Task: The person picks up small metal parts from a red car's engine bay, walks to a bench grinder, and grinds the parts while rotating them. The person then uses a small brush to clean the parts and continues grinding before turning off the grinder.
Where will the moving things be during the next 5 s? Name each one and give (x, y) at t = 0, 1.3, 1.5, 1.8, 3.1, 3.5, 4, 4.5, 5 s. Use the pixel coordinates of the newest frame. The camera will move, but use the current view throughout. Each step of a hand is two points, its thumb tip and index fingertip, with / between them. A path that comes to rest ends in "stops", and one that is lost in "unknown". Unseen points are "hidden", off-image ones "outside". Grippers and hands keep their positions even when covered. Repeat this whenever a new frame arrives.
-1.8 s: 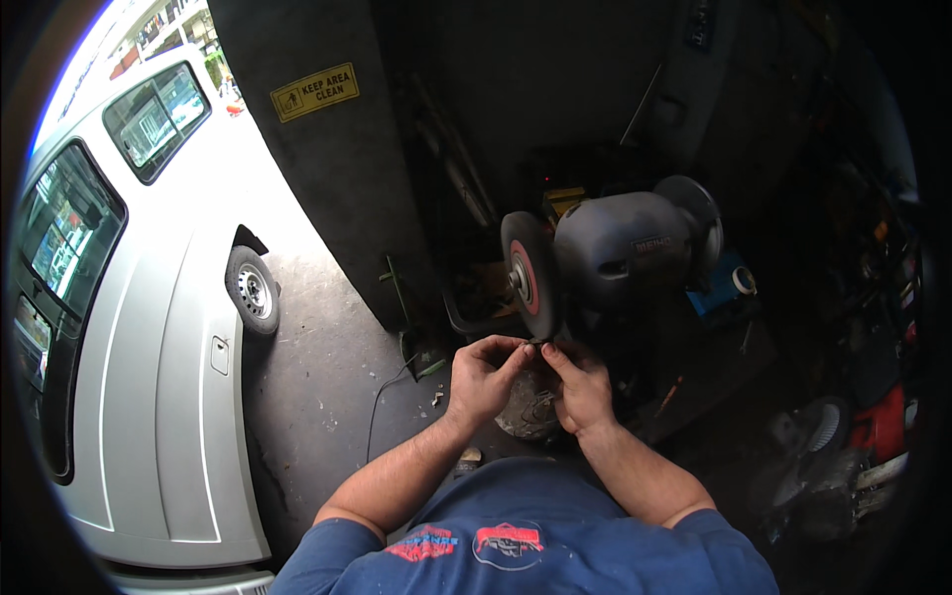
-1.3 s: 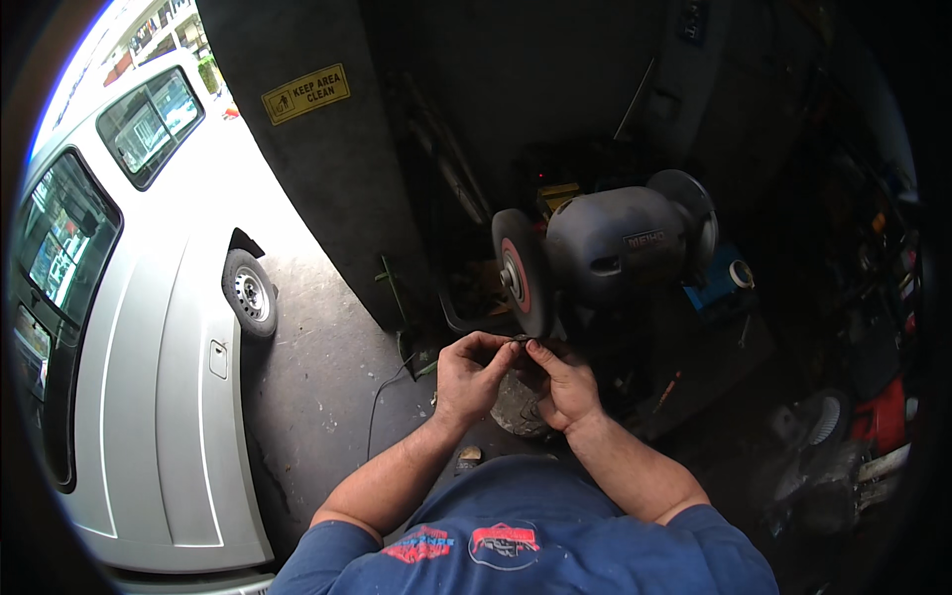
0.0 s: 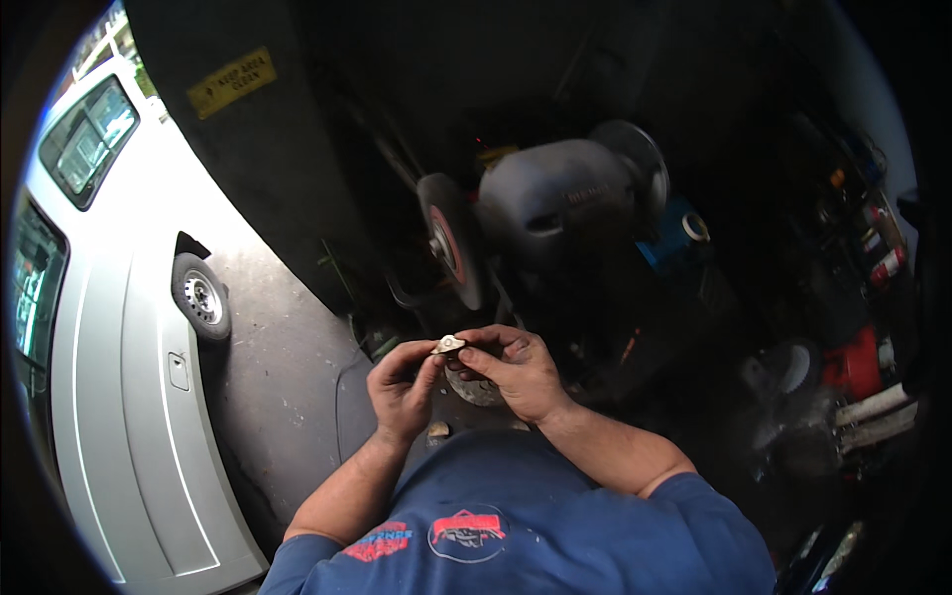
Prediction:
small metal rocker arm: (449, 345) (494, 330) (482, 336) (470, 324) (481, 337) (476, 334) (463, 318) (461, 318) (458, 313)
left hand: (440, 355)/(437, 344) (489, 333)/(483, 329) (477, 341)/(473, 333) (463, 330)/(465, 325) (475, 338)/(472, 332) (466, 340)/(466, 333) (458, 334)/(458, 321) (456, 328)/(459, 323) (455, 320)/(453, 318)
right hand: (468, 351)/(460, 338) (505, 330)/(500, 320) (488, 339)/(480, 324) (480, 330)/(471, 319) (482, 351)/(477, 334) (480, 344)/(479, 330) (473, 326)/(469, 316) (472, 317)/(466, 319) (472, 313)/(463, 319)

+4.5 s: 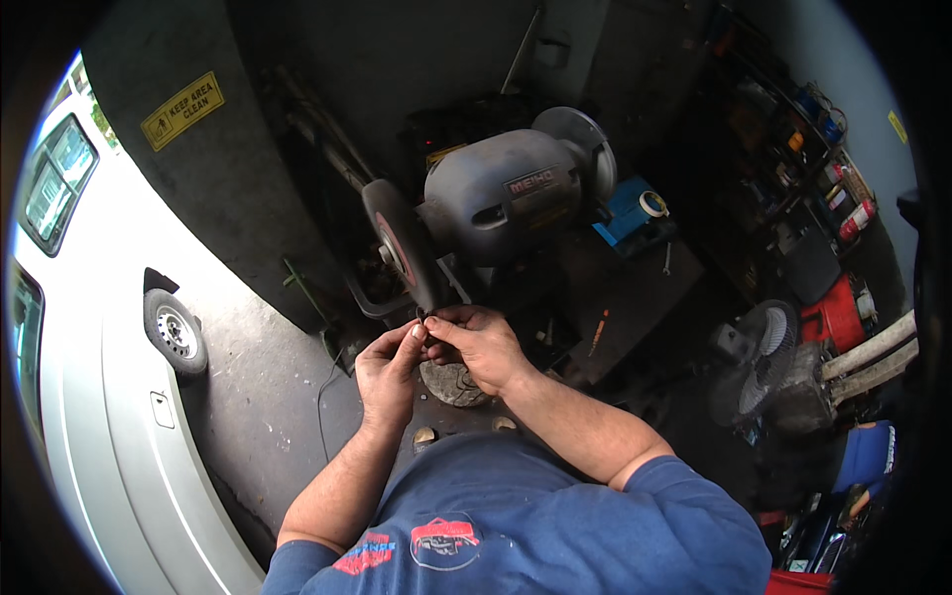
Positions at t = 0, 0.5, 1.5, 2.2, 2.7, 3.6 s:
small metal rocker arm: (422, 320) (419, 315) (424, 319) (438, 339) (432, 333) (424, 316)
left hand: (418, 329)/(422, 325) (416, 322)/(415, 321) (420, 329)/(421, 319) (436, 358)/(432, 334) (430, 348)/(424, 329) (415, 320)/(412, 318)
right hand: (433, 318)/(428, 320) (431, 313)/(424, 320) (434, 316)/(428, 319) (446, 344)/(443, 331) (443, 331)/(439, 323) (436, 315)/(430, 309)

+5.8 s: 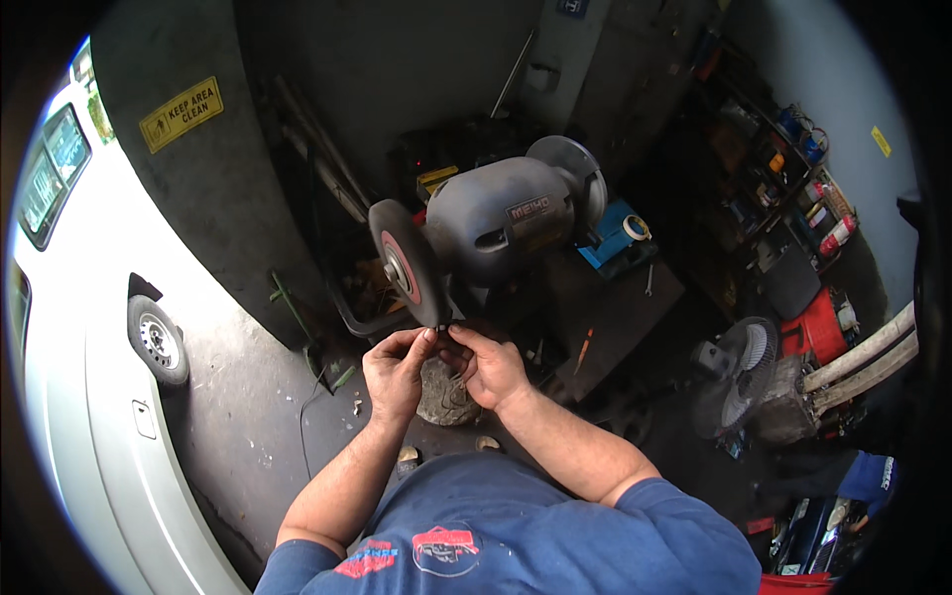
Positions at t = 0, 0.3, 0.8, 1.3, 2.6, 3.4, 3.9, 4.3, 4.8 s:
small metal rocker arm: (440, 330) (435, 327) (440, 350) (426, 334) (425, 332) (429, 332) (434, 331) (434, 350) (432, 338)
right hand: (456, 329)/(450, 324) (451, 323)/(446, 317) (461, 353)/(454, 339) (446, 336)/(432, 328) (443, 332)/(430, 332) (442, 335)/(427, 337) (447, 329)/(432, 337) (446, 340)/(434, 353) (438, 341)/(427, 340)

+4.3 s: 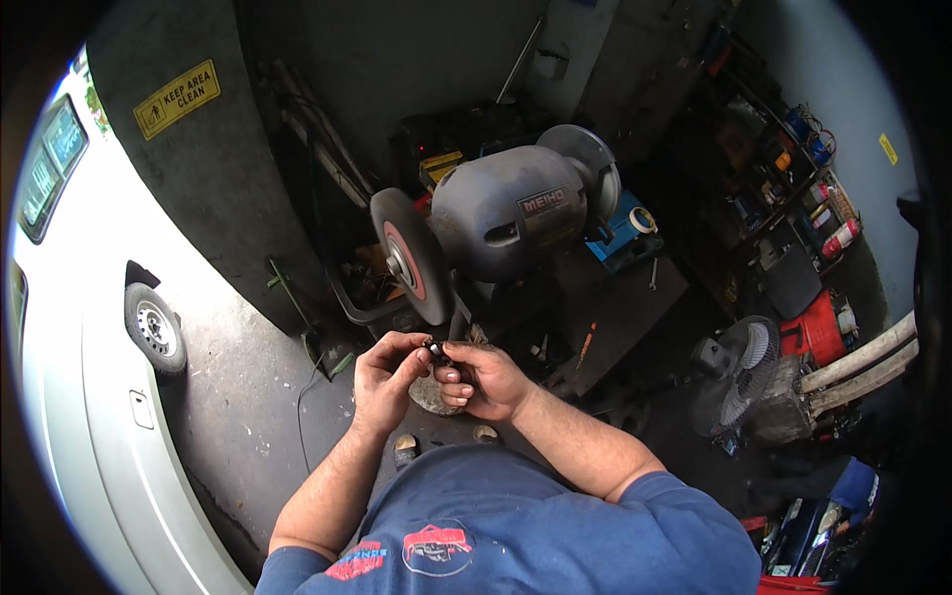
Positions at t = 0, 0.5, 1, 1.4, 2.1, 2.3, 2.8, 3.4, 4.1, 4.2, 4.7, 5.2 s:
small metal rocker arm: (436, 351) (435, 338) (435, 328) (428, 339) (429, 330) (417, 328) (425, 328) (421, 326) (458, 338) (454, 340) (416, 329) (467, 369)
left hand: (425, 353)/(426, 340) (424, 341)/(425, 335) (425, 330)/(425, 326) (421, 345)/(418, 331) (424, 334)/(419, 325) (414, 337)/(407, 327) (419, 333)/(412, 325) (415, 331)/(414, 325) (451, 351)/(445, 334) (448, 353)/(440, 335) (412, 338)/(407, 331) (457, 381)/(447, 360)
right hand: (449, 342)/(436, 355) (441, 342)/(429, 340) (446, 326)/(438, 331) (442, 337)/(434, 342) (438, 330)/(426, 327) (427, 332)/(415, 333) (433, 329)/(420, 327) (433, 327)/(422, 331) (462, 344)/(453, 329) (458, 348)/(450, 328) (425, 335)/(413, 333) (474, 380)/(465, 353)

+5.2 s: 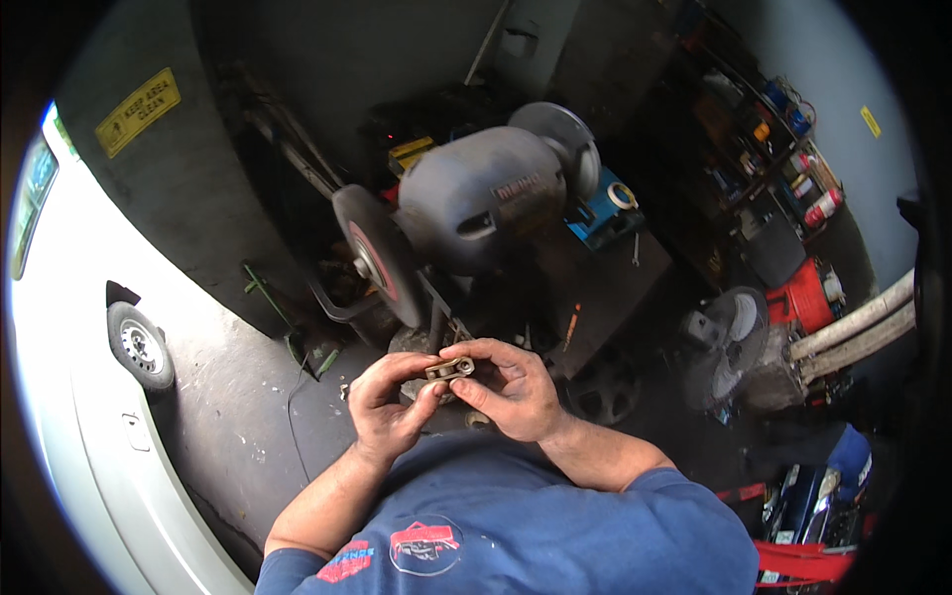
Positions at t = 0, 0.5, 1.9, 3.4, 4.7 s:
small metal rocker arm: (449, 369) (431, 404) (405, 337) (404, 333) (428, 342)
left hand: (441, 382)/(428, 362) (405, 404)/(435, 411) (398, 345)/(396, 333) (401, 344)/(392, 333) (423, 358)/(415, 339)
right hand: (458, 381)/(446, 354) (442, 426)/(438, 397) (416, 348)/(407, 337) (416, 336)/(409, 327) (433, 351)/(427, 333)

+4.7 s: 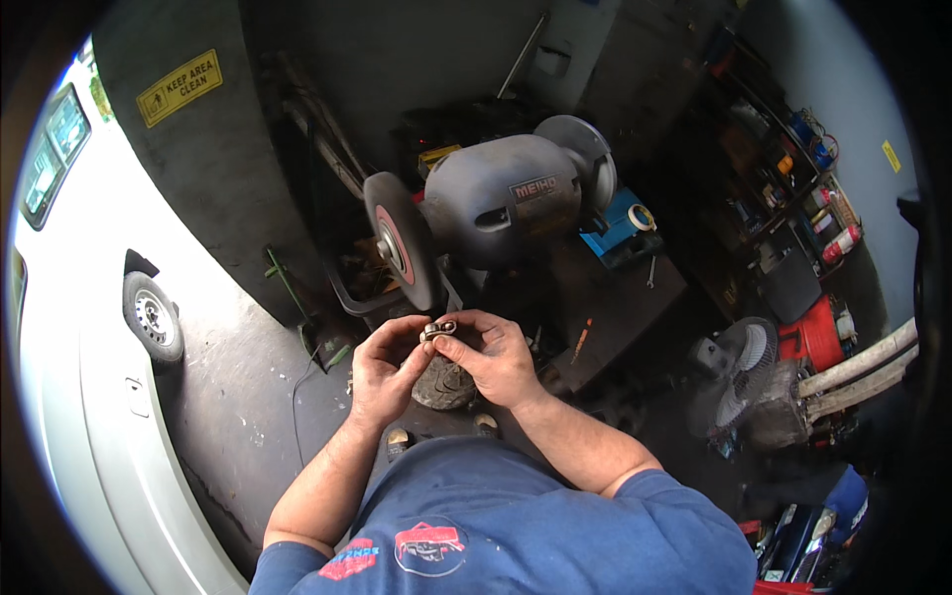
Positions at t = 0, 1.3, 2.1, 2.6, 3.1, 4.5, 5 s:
small metal rocker arm: (439, 330) (410, 333) (416, 325) (427, 339) (428, 322) (442, 379) (452, 391)
left hand: (432, 345)/(426, 327) (407, 349)/(396, 337) (420, 336)/(405, 331) (424, 357)/(409, 348) (426, 335)/(420, 327) (430, 377)/(438, 361) (434, 394)/(447, 369)
right hand: (442, 338)/(438, 322) (423, 335)/(407, 324) (433, 320)/(418, 321) (432, 344)/(416, 339) (440, 321)/(430, 323) (575, 347)/(583, 349) (570, 369)/(570, 353)

